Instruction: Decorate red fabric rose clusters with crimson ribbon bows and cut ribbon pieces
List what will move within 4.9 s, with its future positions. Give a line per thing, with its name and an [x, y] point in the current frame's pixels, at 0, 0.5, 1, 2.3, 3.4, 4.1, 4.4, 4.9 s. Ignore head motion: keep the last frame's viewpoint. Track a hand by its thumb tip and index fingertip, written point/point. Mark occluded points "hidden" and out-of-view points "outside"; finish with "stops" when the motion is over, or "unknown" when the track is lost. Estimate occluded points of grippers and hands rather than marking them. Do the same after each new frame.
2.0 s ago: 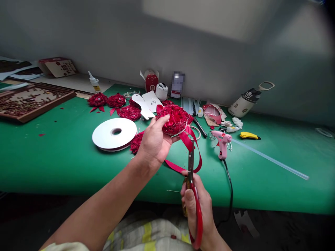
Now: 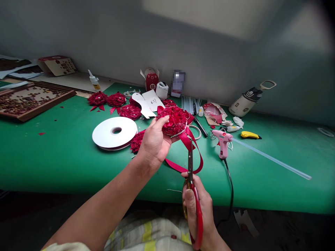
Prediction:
red and yellow handled scissors: [191, 183] [189, 183] [190, 183] [213, 180] [209, 175] stops
left hand: [172, 117]/[171, 111] [170, 117]/[169, 110] [167, 116]/[166, 109] [174, 109]/[177, 106] [178, 108]/[181, 109] stops
right hand: [185, 189]/[183, 176] [183, 187]/[182, 177] [185, 183]/[182, 181] [215, 193]/[200, 169] [207, 182]/[198, 167] stops

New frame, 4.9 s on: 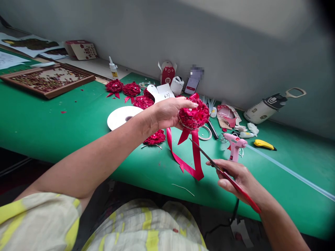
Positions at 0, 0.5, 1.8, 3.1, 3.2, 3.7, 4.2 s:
red fabric rose cluster: [194, 114] [194, 114] [191, 113] [183, 120] [183, 120] [182, 120] [180, 119]
red and yellow handled scissors: [224, 174] [225, 174] [217, 170] [255, 165] stops
left hand: [199, 105]/[200, 106] [199, 105]/[200, 107] [194, 105]/[196, 105] [180, 108]/[186, 111] [179, 107]/[185, 112] [178, 106]/[182, 113] [176, 106]/[179, 110]
right hand: [216, 181]/[209, 165] [216, 182]/[210, 166] [208, 171]/[210, 165] [257, 173]/[262, 171] [262, 181]/[263, 180] [194, 131]/[190, 131] [186, 126]/[184, 124]

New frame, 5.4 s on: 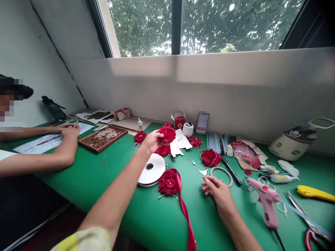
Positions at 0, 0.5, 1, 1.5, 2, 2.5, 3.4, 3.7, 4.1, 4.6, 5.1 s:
red fabric rose cluster: [166, 135] [150, 138] stops
crimson satin ribbon: [183, 206] [183, 206] [183, 206] [188, 219] [195, 203] [198, 163] [186, 169] [187, 171] [188, 173] [187, 175] [180, 173]
white string scraps: [167, 196] [167, 196] [167, 196] [167, 196] [167, 196] [167, 196] [166, 197] [158, 204] [161, 199] hidden hidden
left hand: [164, 137]/[164, 132] [149, 130]/[149, 131] [155, 131]/[156, 132] [184, 148]/[184, 153] [199, 170]/[200, 168] [178, 148]/[177, 150] [170, 140]/[171, 143] [176, 143]/[176, 146] [184, 143]/[183, 147] [170, 148]/[169, 151] [162, 151]/[164, 149]
right hand: [204, 178]/[203, 178] [203, 176]/[201, 179] [204, 175]/[203, 180] [182, 197]/[186, 199] [194, 170]/[195, 170] [214, 174]/[213, 170] [157, 233]/[171, 200] outside [140, 240]/[150, 212] outside/[214, 243] outside/[179, 240]

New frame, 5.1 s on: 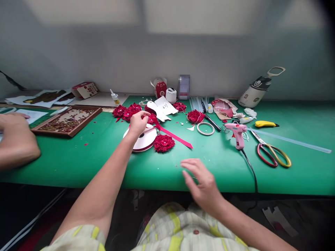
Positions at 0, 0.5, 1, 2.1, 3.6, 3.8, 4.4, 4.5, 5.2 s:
red fabric rose cluster: [164, 144] [164, 144] [164, 144] [172, 143] [186, 131] [189, 130] [188, 130] [187, 130] [184, 133]
crimson satin ribbon: [170, 135] [170, 134] [155, 130] stops
thin white string scrap: [201, 182] [197, 184] [149, 203] hidden hidden hidden hidden hidden hidden
left hand: [148, 118]/[150, 116] [155, 138]/[157, 135] [152, 149]/[157, 144] [165, 144]/[160, 134] [184, 120]/[189, 123] [184, 120]/[189, 123] [184, 120]/[189, 122] [184, 120]/[189, 123] [186, 123]/[186, 125]
right hand: [187, 180]/[180, 172] [204, 186]/[198, 185] [165, 206]/[163, 201] [181, 143]/[180, 130] [192, 121]/[191, 131] [201, 116]/[193, 124] [195, 121]/[194, 129] [195, 121]/[194, 129] [191, 123]/[190, 131]

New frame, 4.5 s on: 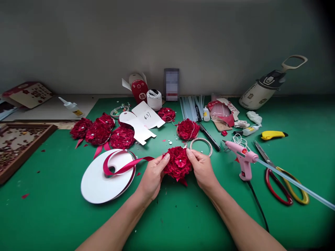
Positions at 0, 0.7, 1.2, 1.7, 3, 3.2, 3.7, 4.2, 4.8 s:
red fabric rose cluster: [177, 164] [173, 171] [134, 160] [138, 234] [139, 220] [140, 219] [144, 219] [152, 224] [154, 223]
crimson satin ribbon: [129, 166] [129, 166] [166, 172] [147, 166] [161, 152] [156, 152] [152, 150] stops
left hand: [172, 155]/[179, 154] [174, 159]/[175, 159] [132, 152]/[133, 145] [142, 207]/[147, 190] [155, 158]/[157, 148] [142, 162]/[142, 149] [138, 215]/[136, 194] [144, 218]/[139, 212] [142, 222]/[145, 196]
right hand: [188, 152]/[187, 162] [182, 157]/[181, 167] [179, 165]/[177, 163] [173, 173]/[172, 176] [143, 213]/[151, 196] [144, 212]/[152, 198] [155, 218]/[160, 213] [169, 213]/[172, 211] [176, 205]/[175, 192]

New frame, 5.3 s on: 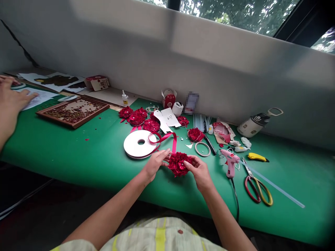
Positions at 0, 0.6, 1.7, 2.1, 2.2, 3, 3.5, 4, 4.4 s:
crimson satin ribbon: [172, 135] [174, 135] [176, 135] [177, 134] [177, 134] [190, 127] [188, 136] [187, 137] [185, 137]
left hand: [170, 151]/[175, 155] [167, 132]/[168, 134] [172, 136]/[166, 138] [175, 135]/[171, 137] [175, 135]/[172, 137] [188, 126]/[187, 126] [189, 133]/[188, 133] stops
right hand: [185, 162]/[187, 158] [187, 163]/[189, 159] [187, 163]/[189, 162] [191, 150]/[190, 149] [188, 137]/[185, 136] [192, 132]/[191, 135] [193, 135]/[192, 138] [194, 136]/[192, 138] [191, 137]/[191, 139]

